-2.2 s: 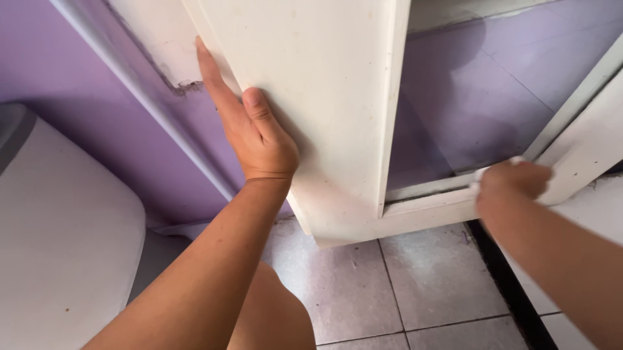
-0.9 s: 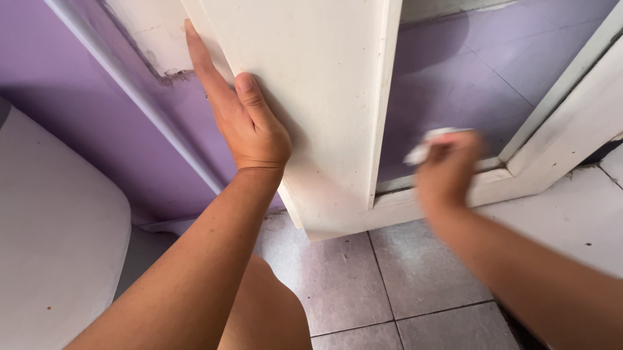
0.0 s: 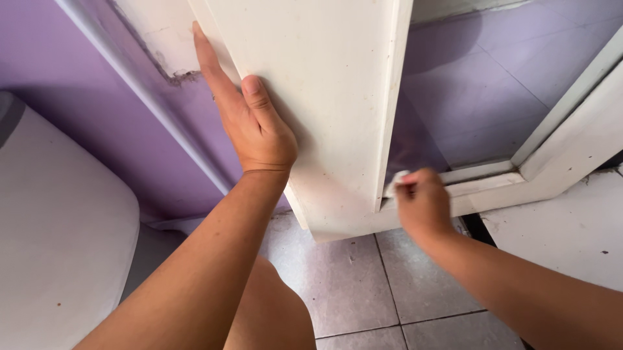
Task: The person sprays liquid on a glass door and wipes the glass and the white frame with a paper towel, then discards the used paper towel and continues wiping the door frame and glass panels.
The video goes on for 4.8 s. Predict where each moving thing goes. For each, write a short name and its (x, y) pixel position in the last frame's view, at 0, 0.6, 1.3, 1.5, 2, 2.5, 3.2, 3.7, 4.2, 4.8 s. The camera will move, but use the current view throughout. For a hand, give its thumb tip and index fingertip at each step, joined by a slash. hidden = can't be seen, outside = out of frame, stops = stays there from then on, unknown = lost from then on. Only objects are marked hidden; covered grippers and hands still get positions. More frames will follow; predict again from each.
crumpled white paper towel: (397, 183) (438, 181) (386, 176) (429, 146) (502, 165) (533, 103) (527, 106) (558, 54) (452, 11) (423, 27)
white door with glass panel: (399, 105) (398, 101) (390, 102) (393, 101) (396, 94) (396, 84) (407, 68) (415, 57) (404, 62) (392, 76)
left hand: (247, 82)/(200, 37) (249, 78)/(202, 35) (247, 81)/(196, 35) (244, 84)/(193, 37) (244, 81)/(196, 38) (247, 81)/(199, 40) (256, 78)/(204, 36) (266, 80)/(213, 42) (261, 80)/(210, 43) (259, 82)/(204, 41)
right hand: (402, 186)/(410, 181) (431, 185)/(438, 186) (383, 166)/(392, 163) (447, 142)/(449, 141) (519, 157)/(517, 156) (556, 97)/(554, 97) (555, 79)/(545, 81) (603, 36)/(600, 29) outside (440, 23)/(449, 16)

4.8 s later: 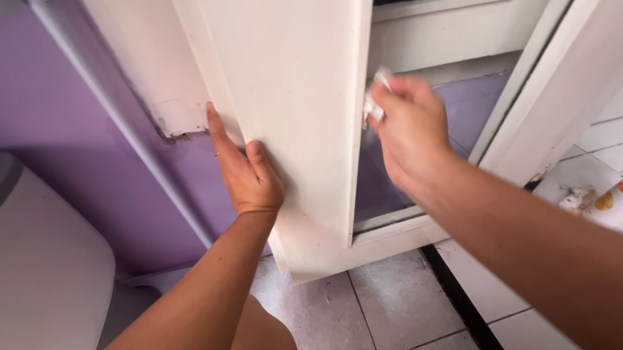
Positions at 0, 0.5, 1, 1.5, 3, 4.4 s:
crumpled white paper towel: (376, 99) (361, 183) (500, 225) (563, 191) hidden hidden
white door with glass panel: (355, 136) (362, 131) (356, 131) (348, 122) hidden hidden
left hand: (252, 139)/(203, 105) (252, 138)/(204, 102) (243, 136)/(194, 107) (245, 150)/(199, 120) unknown
right hand: (388, 98)/(394, 93) (360, 164)/(365, 161) (511, 222)/(503, 219) (553, 224)/(532, 228) unknown

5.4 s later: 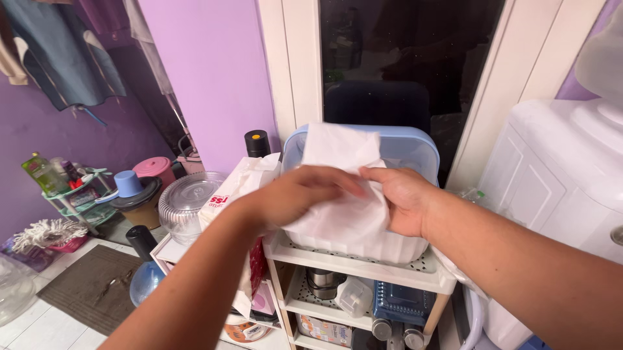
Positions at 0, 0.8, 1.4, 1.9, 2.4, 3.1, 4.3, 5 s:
white paper towel sheet: (341, 180) (378, 199) outside hidden outside outside outside outside
left hand: (341, 195)/(359, 196) (299, 136)/(294, 110) outside unknown
right hand: (362, 167)/(345, 181) (398, 178)/(381, 178) outside unknown

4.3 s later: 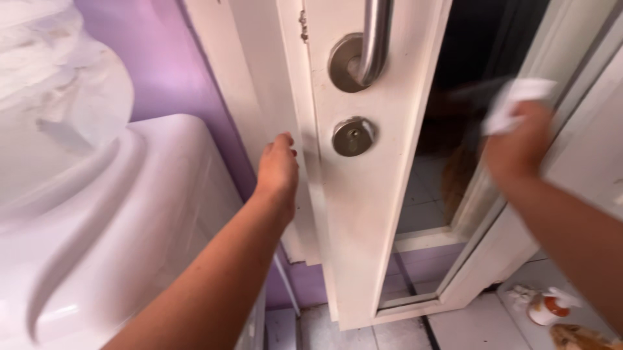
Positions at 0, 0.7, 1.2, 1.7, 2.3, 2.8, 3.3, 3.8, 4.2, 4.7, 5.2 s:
white paper towel sheet: (514, 104) (482, 51) (470, 63) (445, 77) (456, 36) (609, 48) outside outside outside outside outside
white door with glass panel: (409, 160) (406, 157) (412, 144) (409, 145) (408, 142) (410, 149) (405, 119) (418, 58) (421, 23) outside outside
left hand: (284, 136)/(291, 143) (296, 115)/(298, 126) (295, 117)/(299, 128) (294, 117)/(297, 128) (296, 118)/(297, 130) (292, 117)/(292, 129) (287, 118)/(288, 128) (244, 8)/(260, 40) outside/(248, 28) outside/(270, 24) outside
right hand: (483, 125)/(501, 105) (467, 84)/(491, 49) (475, 92)/(477, 65) (460, 77)/(452, 54) (449, 67)/(450, 38) (600, 52)/outside outside (492, 59)/outside (519, 37)/outside outside outside

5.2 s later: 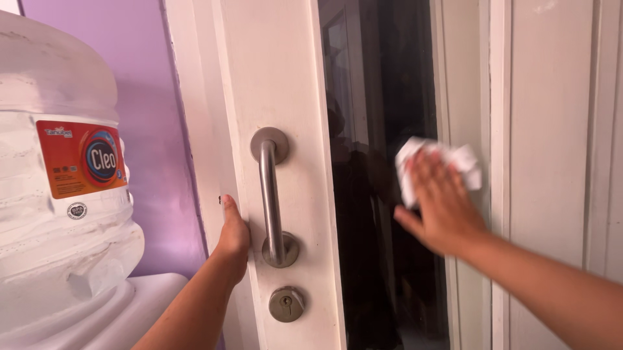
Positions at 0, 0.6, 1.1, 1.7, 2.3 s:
white paper towel sheet: (435, 167) (428, 111) (473, 175) (436, 256) (441, 314)
white door with glass panel: (346, 204) (350, 202) (352, 238) (363, 333) outside
left hand: (230, 197)/(243, 211) (240, 195)/(248, 211) (230, 212)/(257, 228) (250, 297)/(279, 310) (274, 331)/(280, 345)
right hand: (394, 210)/(408, 156) (376, 150)/(403, 98) (433, 204)/(469, 163) (398, 289)/(429, 251) (409, 296)/(451, 311)

